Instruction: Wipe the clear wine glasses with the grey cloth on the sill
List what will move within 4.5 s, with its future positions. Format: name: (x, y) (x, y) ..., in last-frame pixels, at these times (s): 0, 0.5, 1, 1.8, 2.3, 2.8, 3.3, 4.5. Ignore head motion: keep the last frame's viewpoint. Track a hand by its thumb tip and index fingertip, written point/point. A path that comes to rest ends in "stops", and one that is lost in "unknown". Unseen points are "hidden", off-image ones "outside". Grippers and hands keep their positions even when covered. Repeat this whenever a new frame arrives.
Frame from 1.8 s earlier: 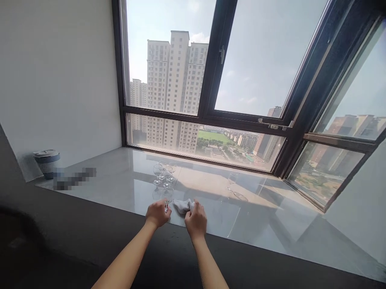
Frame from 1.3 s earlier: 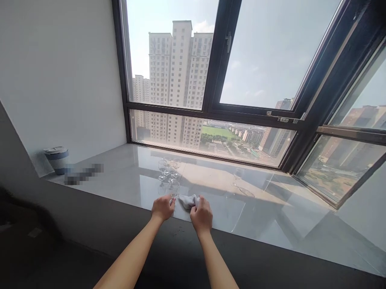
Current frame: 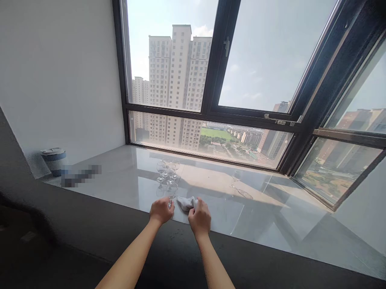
grey cloth: (186, 204) (191, 201) (166, 183) (162, 183) (162, 185) hidden hidden (176, 175)
right hand: (196, 209)/(197, 198) (202, 204)/(207, 191) (172, 188)/(169, 168) (169, 189)/(166, 171) (167, 182)/(165, 164) (166, 187)/(160, 170) (167, 192)/(154, 179) (184, 168)/(187, 160)

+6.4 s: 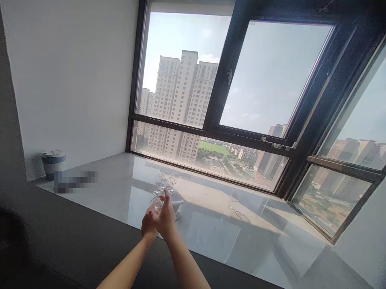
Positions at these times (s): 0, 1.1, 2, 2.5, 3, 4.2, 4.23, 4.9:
grey cloth: (177, 210) (177, 210) (173, 213) (185, 218) (201, 226) (205, 228) stops
clear wine glass: (157, 206) (237, 214) stops
clear wine glass: hidden (160, 192) (160, 192) (160, 192) (160, 192) (168, 198) (168, 199) (171, 206)
left hand: (160, 209)/(159, 202) (164, 206)/(158, 201) (161, 212)/(165, 212) (161, 209)/(163, 205) (165, 211)/(164, 211) (173, 217)/(173, 212) (173, 218)/(173, 212) (175, 222)/(175, 220)
right hand: (154, 214)/(166, 190) (236, 203)/(252, 203) (176, 217)/(182, 199) (195, 227)/(193, 208) (204, 230)/(208, 219) stops

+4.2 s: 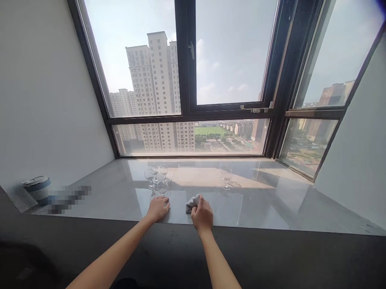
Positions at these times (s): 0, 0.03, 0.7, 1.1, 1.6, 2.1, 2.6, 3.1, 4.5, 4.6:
left hand: (169, 204)/(169, 200) (169, 205)/(169, 200) (170, 208)/(170, 206) (169, 208)/(170, 208) stops

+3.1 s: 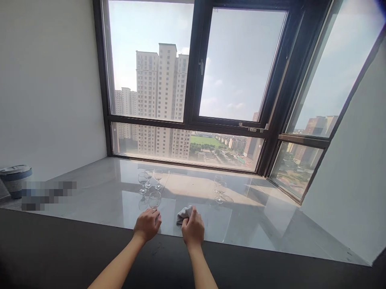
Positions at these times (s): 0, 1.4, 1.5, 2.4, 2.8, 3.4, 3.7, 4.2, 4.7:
grey cloth: (184, 214) (185, 214) (185, 215) (184, 216) (161, 196) hidden hidden hidden hidden
right hand: (190, 218)/(192, 207) (191, 219)/(193, 206) (191, 218)/(193, 206) (188, 218)/(194, 207) (172, 196)/(173, 181) (143, 197)/(154, 179) (143, 193)/(152, 181) stops

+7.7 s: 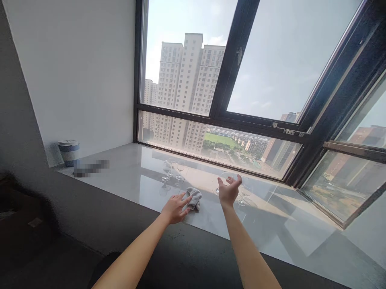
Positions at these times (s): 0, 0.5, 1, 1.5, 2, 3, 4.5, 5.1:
clear wine glass: (224, 189) (246, 204) (246, 203) stops
clear wine glass: (166, 176) (166, 176) (166, 176) (166, 176) (166, 176) (166, 176) (182, 184) (185, 187)
left hand: (189, 209)/(193, 198) (189, 208)/(192, 199) (190, 208)/(191, 200) (189, 208)/(191, 200) (189, 209)/(190, 201) (178, 206)/(181, 205) (179, 201)/(184, 198) (184, 197)/(183, 199)
right hand: (220, 178)/(237, 175) (245, 197)/(265, 195) (244, 196)/(262, 193) (243, 194)/(260, 192) (242, 193)/(258, 191) (194, 206)/(193, 195) (197, 209)/(199, 198) (199, 208)/(203, 199)

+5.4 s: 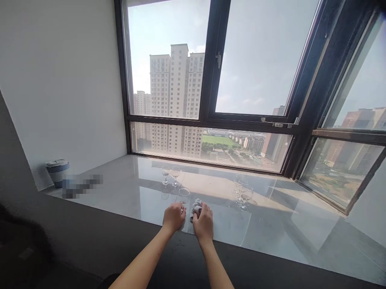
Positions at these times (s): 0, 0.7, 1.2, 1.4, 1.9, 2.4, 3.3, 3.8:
grey cloth: (196, 210) (188, 187) hidden hidden hidden (177, 187) (182, 194) (197, 185)
clear wine glass: (184, 197) (184, 199) hidden hidden hidden (182, 205) (183, 204) (180, 198)
right hand: (198, 212)/(200, 203) (192, 192)/(196, 181) (176, 192)/(181, 176) (175, 190)/(181, 176) (176, 191)/(179, 180) (176, 192)/(179, 180) (181, 184)/(180, 182) (207, 176)/(205, 176)

